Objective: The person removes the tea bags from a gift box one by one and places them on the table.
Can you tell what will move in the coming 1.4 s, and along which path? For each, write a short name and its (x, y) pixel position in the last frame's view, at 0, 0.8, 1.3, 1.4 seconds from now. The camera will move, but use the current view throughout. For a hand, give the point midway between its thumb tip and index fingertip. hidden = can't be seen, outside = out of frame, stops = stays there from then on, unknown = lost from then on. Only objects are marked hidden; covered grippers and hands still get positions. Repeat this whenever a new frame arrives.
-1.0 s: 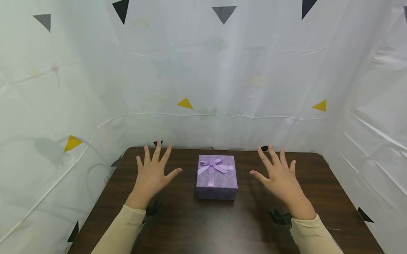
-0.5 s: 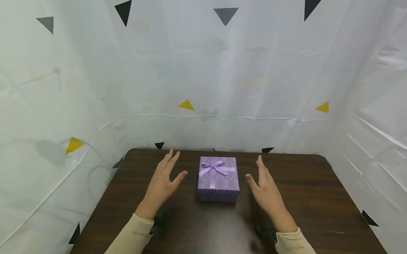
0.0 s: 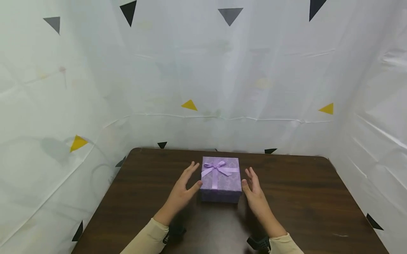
left hand: (202, 171) (206, 178) stops
right hand: (245, 171) (237, 179) stops

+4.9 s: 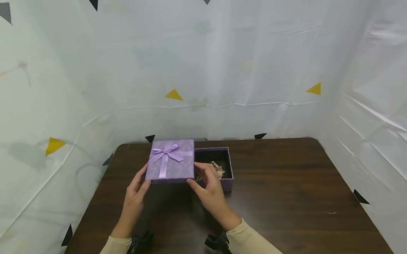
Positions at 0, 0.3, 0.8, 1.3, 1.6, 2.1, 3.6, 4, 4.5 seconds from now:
purple gift box lid with ribbon bow: hidden (163, 161) (155, 164) (152, 171) (153, 171) (156, 172) stops

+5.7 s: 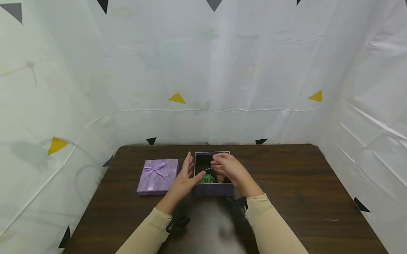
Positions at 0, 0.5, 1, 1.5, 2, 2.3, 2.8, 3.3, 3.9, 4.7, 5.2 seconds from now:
light green tea bag packet: (206, 179) (206, 179) (207, 179) (206, 178) (205, 176) (206, 173) (215, 162) (221, 156) (245, 153) (245, 164) (243, 165)
left hand: (199, 159) (207, 165) stops
right hand: (214, 156) (213, 162) (211, 167) (210, 171) (210, 172) (212, 169) (221, 157) (227, 157) (251, 152) (250, 162) (247, 164)

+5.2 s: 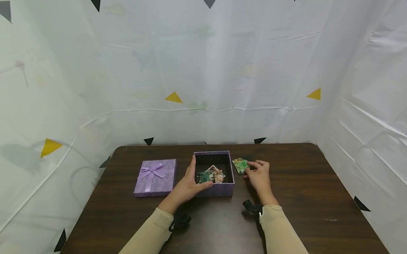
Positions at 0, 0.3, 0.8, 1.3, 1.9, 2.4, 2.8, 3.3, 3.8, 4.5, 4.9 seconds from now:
right hand: (246, 164) (244, 165) (242, 165) (241, 165) (249, 159) (243, 156) (228, 159) (215, 158) (212, 163) (209, 166) (209, 167)

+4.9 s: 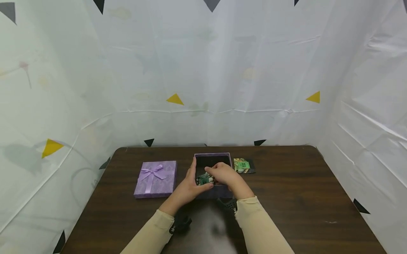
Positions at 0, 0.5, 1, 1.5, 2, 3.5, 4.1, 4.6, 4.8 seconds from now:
teal tea bag packet with white flowers: (205, 179) (203, 179) (203, 178) (205, 175) (207, 170) (256, 156) (271, 165) (265, 166) (263, 166)
right hand: (210, 168) (206, 173) (207, 173) (210, 175) (212, 168) (261, 157) (272, 163) (266, 165) (264, 167)

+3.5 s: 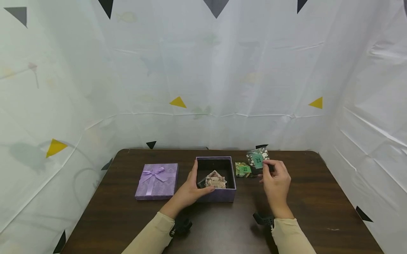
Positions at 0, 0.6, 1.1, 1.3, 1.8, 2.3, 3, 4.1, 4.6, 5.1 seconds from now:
teal tea bag packet with white flowers: (258, 160) (272, 169) (267, 170) stops
right hand: (262, 161) (273, 168) (268, 169) (265, 171) (264, 171) (265, 169) (276, 168) (230, 158) (214, 163) (212, 168)

